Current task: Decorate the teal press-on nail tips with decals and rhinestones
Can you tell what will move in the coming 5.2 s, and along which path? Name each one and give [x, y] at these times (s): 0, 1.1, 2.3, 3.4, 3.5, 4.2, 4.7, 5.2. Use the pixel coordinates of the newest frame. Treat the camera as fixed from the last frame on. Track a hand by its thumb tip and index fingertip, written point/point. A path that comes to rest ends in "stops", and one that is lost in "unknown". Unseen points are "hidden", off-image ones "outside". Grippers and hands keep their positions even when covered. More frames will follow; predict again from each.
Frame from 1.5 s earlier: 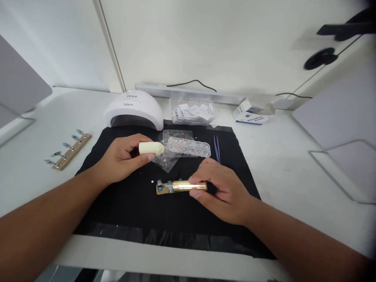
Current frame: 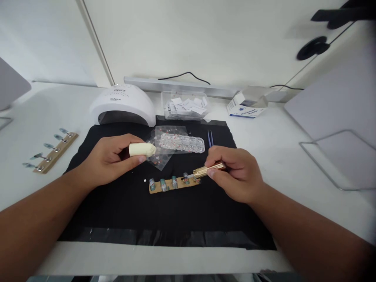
cream gel polish bottle: [142, 150] [142, 150] [144, 155] [148, 156] [148, 156] [144, 153] stops
gold polish brush cap: [207, 169] [222, 161] [202, 173] [178, 182] [175, 181] [199, 175] [222, 164] [224, 147]
left hand: [144, 156]/[144, 150] [145, 157]/[145, 150] [147, 162]/[149, 152] [149, 165]/[150, 154] [149, 164]/[150, 154] [146, 162]/[147, 153] [146, 159]/[146, 150] [146, 161]/[146, 149]
right hand: [211, 167]/[212, 173] [223, 157]/[225, 165] [205, 169]/[207, 180] [179, 179]/[178, 186] [177, 178]/[176, 183] [200, 172]/[202, 181] [221, 162]/[224, 169] [224, 143]/[225, 147]

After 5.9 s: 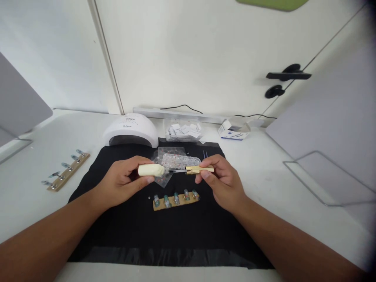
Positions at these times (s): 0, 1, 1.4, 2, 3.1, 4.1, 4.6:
gold polish brush cap: [199, 170] [198, 174] [179, 200] [199, 191] [208, 174] [198, 173] [200, 175]
right hand: [201, 170]/[200, 168] [200, 174]/[199, 174] [179, 198]/[177, 198] [199, 187]/[199, 195] [210, 171]/[209, 170] [197, 173]/[198, 171] [199, 173]/[200, 172]

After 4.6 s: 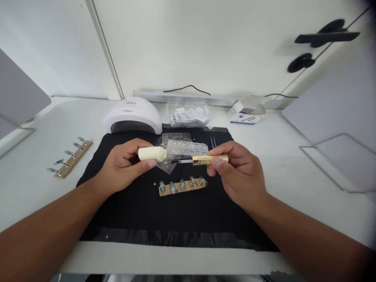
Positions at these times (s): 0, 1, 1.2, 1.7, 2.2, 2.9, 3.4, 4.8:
gold polish brush cap: [209, 160] [213, 168] [220, 165] [223, 160] [224, 170] [207, 175] [200, 178] [187, 187]
right hand: [207, 158]/[208, 157] [214, 166]/[216, 171] [218, 163]/[221, 166] [221, 158]/[224, 160] [223, 168]/[227, 174] [202, 174]/[202, 176] [195, 176]/[195, 177] [183, 189]/[183, 187]

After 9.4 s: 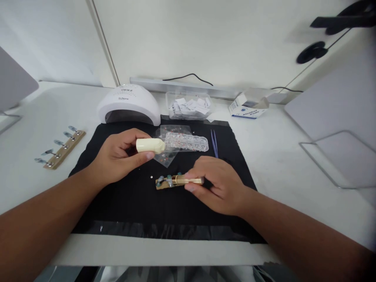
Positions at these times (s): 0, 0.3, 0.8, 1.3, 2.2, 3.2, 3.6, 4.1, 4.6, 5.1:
cream gel polish bottle: [150, 146] [150, 146] [151, 146] [150, 145] [152, 150] [157, 158] [150, 147] stops
gold polish brush cap: [187, 180] [187, 182] [185, 189] [207, 160] [206, 155] [196, 163] [191, 190] [187, 186] [188, 187] [186, 190]
left hand: [153, 153]/[152, 147] [154, 153]/[152, 145] [154, 153]/[152, 146] [153, 153]/[151, 146] [156, 155]/[155, 149] [158, 166]/[160, 158] [154, 154]/[152, 148] stops
right hand: [185, 184]/[185, 182] [185, 185]/[185, 184] [185, 189]/[185, 188] [207, 162]/[208, 157] [206, 155]/[206, 151] [197, 166]/[197, 161] [193, 193]/[192, 193] [187, 190]/[187, 191] [187, 191]/[187, 191] [187, 193]/[187, 193]

